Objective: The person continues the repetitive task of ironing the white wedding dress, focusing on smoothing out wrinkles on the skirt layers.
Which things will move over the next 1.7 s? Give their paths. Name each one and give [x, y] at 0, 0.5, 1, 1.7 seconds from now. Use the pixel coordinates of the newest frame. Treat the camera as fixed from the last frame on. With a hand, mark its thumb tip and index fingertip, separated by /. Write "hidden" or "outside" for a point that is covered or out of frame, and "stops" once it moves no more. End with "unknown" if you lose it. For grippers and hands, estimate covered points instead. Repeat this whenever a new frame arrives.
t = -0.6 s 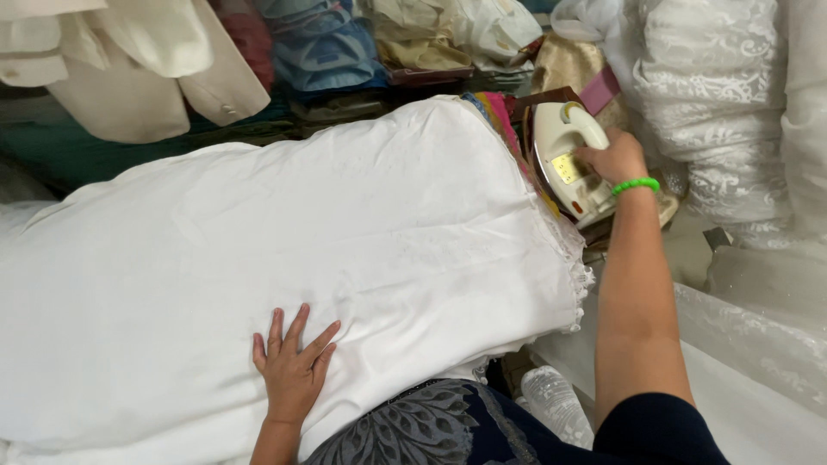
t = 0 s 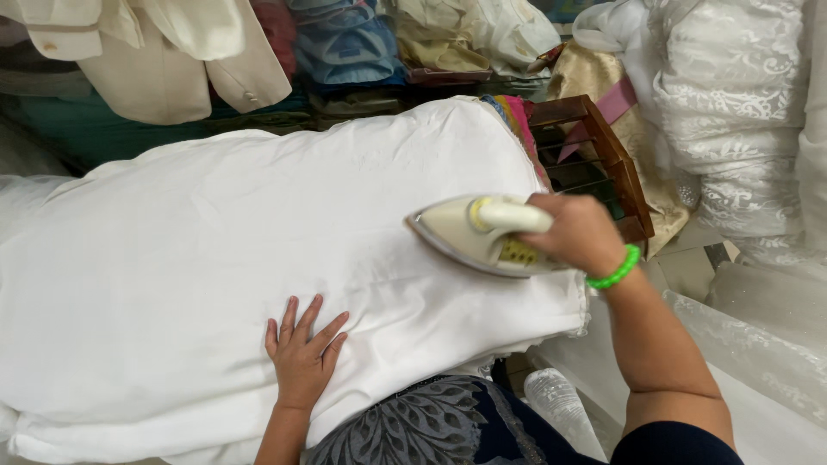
cream electric iron: [486, 236] [451, 200] [450, 238] [410, 224]
right hand: [520, 240]/[524, 224] [474, 196]/[482, 187] [472, 237]/[470, 233] [437, 218]/[440, 214]

